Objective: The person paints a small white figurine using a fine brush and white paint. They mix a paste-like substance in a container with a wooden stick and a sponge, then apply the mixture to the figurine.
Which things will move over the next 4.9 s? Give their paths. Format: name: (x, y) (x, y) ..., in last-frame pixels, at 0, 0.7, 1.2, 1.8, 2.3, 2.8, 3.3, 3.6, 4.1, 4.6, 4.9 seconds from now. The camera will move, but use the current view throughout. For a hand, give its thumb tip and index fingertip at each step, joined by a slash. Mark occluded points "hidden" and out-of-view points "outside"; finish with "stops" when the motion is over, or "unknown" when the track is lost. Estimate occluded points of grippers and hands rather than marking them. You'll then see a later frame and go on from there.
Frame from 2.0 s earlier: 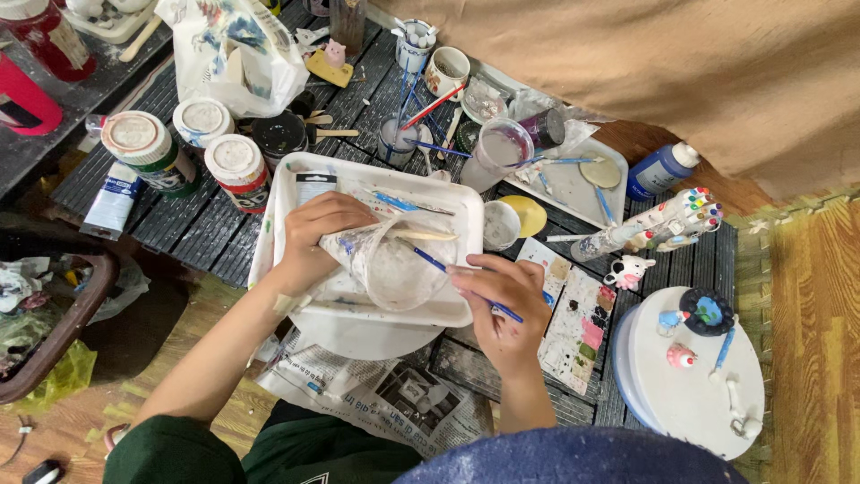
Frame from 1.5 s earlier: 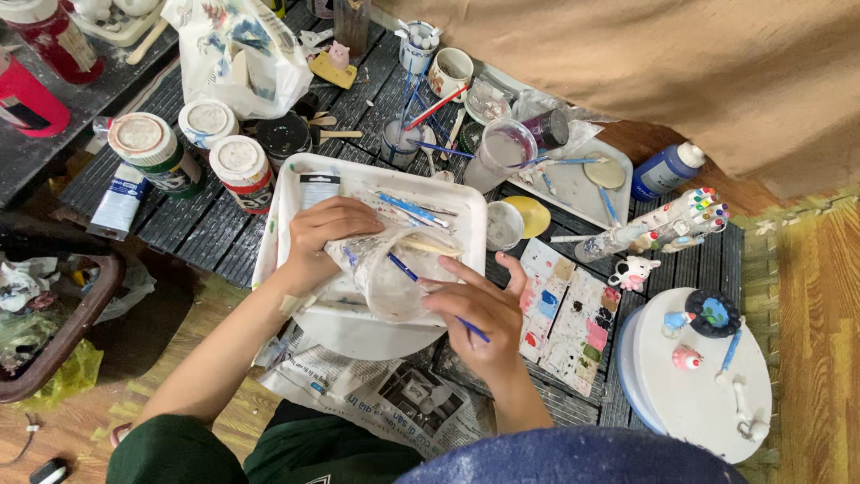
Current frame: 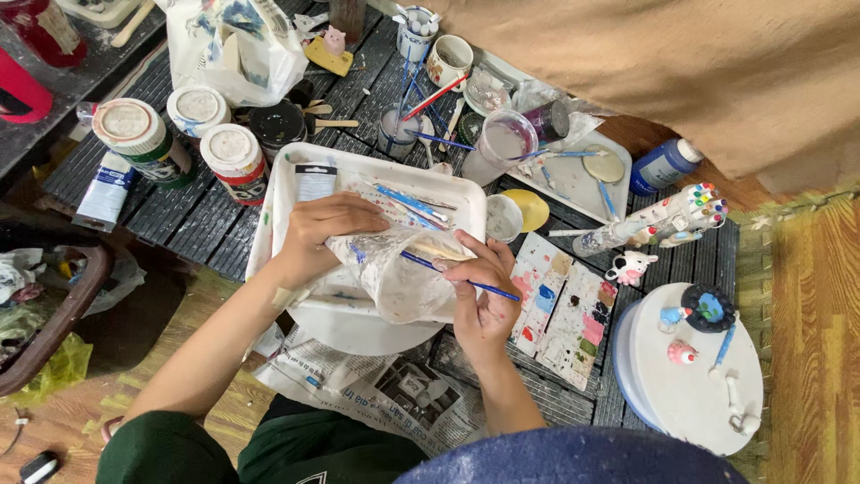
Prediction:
plastic cup of paste with wooden stick: (399, 272) (397, 266) (397, 263) (399, 262) (385, 228) (147, 198) (229, 199) (213, 216) stops
fine blue paintbrush: (460, 276) (487, 268) (485, 292) (452, 266) (523, 271) (505, 290) (499, 277) (499, 284) (491, 286) (475, 275) (462, 248)
small white figurine: hidden hidden hidden hidden hidden (416, 242) (416, 242) (416, 242) (407, 245) (418, 260) (422, 255)
left hand: (377, 253)/(381, 226) (375, 247)/(379, 220) (375, 242)/(377, 219) (373, 245)/(377, 221) (346, 231)/(348, 208) (206, 225)/(186, 217) (265, 241)/(211, 216) (297, 273)/(286, 263) (388, 261)/(417, 233) (419, 286)/(414, 239) (424, 279)/(416, 229)
right hand: (452, 271)/(451, 275) (509, 267)/(504, 264) (482, 292)/(487, 290) (447, 265)/(448, 257) (559, 274)/(558, 266) (544, 282)/(530, 281) (536, 277)/(529, 278) (535, 285)/(523, 286) (529, 291)/(519, 283) (465, 277)/(470, 268) (433, 269)/(457, 265)

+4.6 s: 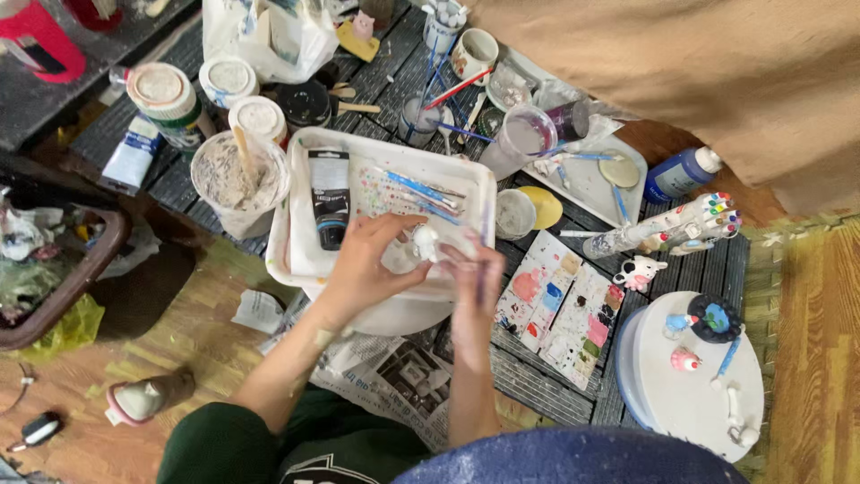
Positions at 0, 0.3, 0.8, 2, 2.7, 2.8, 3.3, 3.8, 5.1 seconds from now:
fine blue paintbrush: (481, 262) (469, 235) (493, 224) (478, 234) (503, 252) (507, 255) (485, 257) (481, 256) (505, 223)
small white figurine: (426, 243) (429, 238) (456, 231) (434, 237) (416, 238) (416, 236) (419, 240) (421, 243) (323, 219)
left hand: (425, 269)/(423, 221) (431, 262)/(426, 211) (442, 242)/(443, 220) (420, 263)/(424, 222) (422, 260)/(416, 218) (421, 259)/(415, 218) (419, 267)/(422, 220) (421, 268)/(422, 224) (339, 239)/(311, 195)
right hand: (471, 264)/(476, 256) (440, 254)/(463, 252) (463, 248)/(491, 249) (442, 249)/(467, 255) (528, 264)/(514, 256) (540, 270)/(519, 264) (526, 253)/(505, 251) (520, 250)/(500, 249) (509, 219)/(509, 215)

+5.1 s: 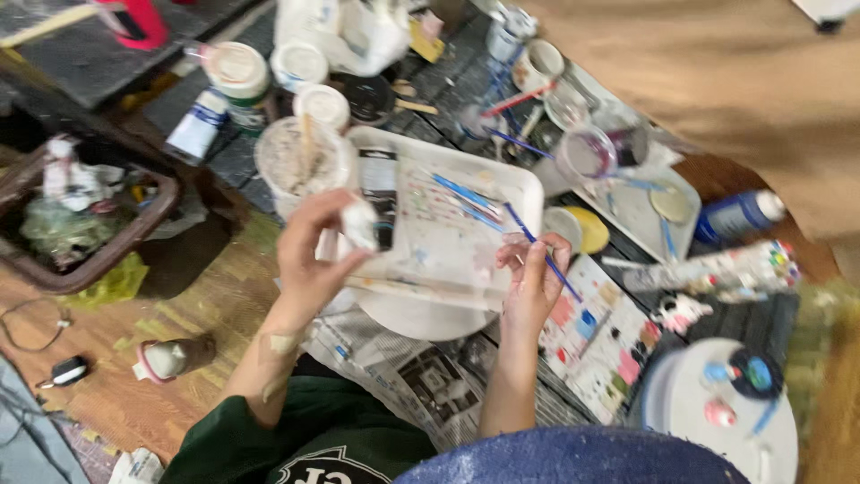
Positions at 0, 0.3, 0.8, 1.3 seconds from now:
fine blue paintbrush: (536, 246) (404, 173) (353, 180) (333, 207)
small white figurine: (359, 225) (271, 147) (281, 202) (286, 201)
left hand: (371, 245)/(351, 200) (292, 169)/(251, 125) (306, 219)/(263, 183) (309, 218)/(268, 182)
right hand: (541, 242)/(541, 238) (388, 172)/(396, 172) (327, 184)/(348, 179) (306, 204)/(325, 196)

